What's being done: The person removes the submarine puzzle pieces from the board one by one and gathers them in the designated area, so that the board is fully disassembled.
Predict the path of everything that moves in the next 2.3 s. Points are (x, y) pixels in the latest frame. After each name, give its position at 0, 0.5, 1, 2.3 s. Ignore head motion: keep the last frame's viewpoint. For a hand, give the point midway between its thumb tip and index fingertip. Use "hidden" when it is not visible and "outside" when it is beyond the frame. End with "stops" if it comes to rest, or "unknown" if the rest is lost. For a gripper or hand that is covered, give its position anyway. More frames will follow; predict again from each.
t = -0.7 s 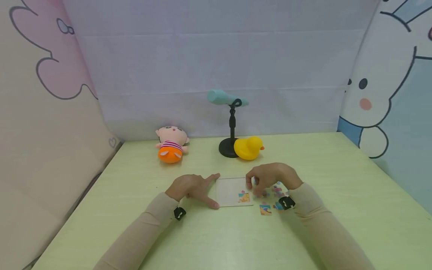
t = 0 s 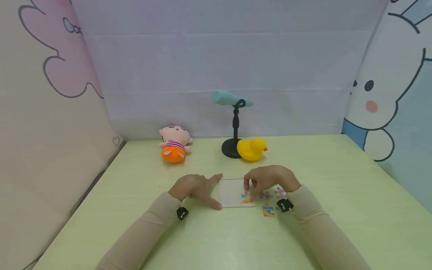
yellow and blue puzzle piece: (246, 198) (246, 198) (247, 198) (274, 200)
right hand: (248, 195) (247, 195) (246, 192) (273, 191)

